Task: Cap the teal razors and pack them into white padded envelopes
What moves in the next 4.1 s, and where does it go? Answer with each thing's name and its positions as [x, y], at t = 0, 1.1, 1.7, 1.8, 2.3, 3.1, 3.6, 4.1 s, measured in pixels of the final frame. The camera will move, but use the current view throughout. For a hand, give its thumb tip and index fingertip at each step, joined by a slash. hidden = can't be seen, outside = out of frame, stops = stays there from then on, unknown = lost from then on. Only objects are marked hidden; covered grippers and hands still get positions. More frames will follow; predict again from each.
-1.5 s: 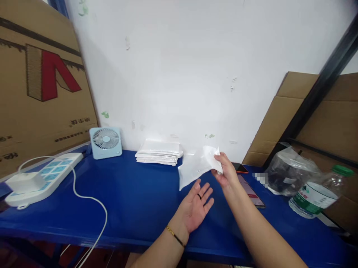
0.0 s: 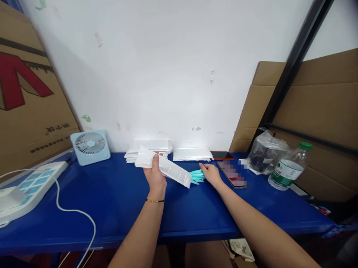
white padded envelope: [163, 167] [144, 172] [138, 168] stops
bunch of teal razors: [196, 176] [182, 183] [186, 186] stops
teal razor: hidden hidden [186, 175] [187, 175] [184, 170] [184, 170] [175, 164] [176, 162]
teal razor: hidden hidden hidden hidden hidden hidden [191, 182] [194, 166]
left hand: [157, 154]/[153, 151] [167, 171]/[165, 156] [179, 171]/[181, 170] [181, 175]/[182, 174] [178, 171]/[178, 171] [178, 172]/[176, 172] [179, 181]/[179, 180] [188, 170]/[185, 173]
right hand: [199, 163]/[204, 173] [191, 194]/[185, 173] [196, 169]/[194, 170] [196, 172]/[195, 172] [197, 170]/[198, 170] [197, 172]/[198, 170] [202, 181]/[201, 178] [204, 162]/[203, 163]

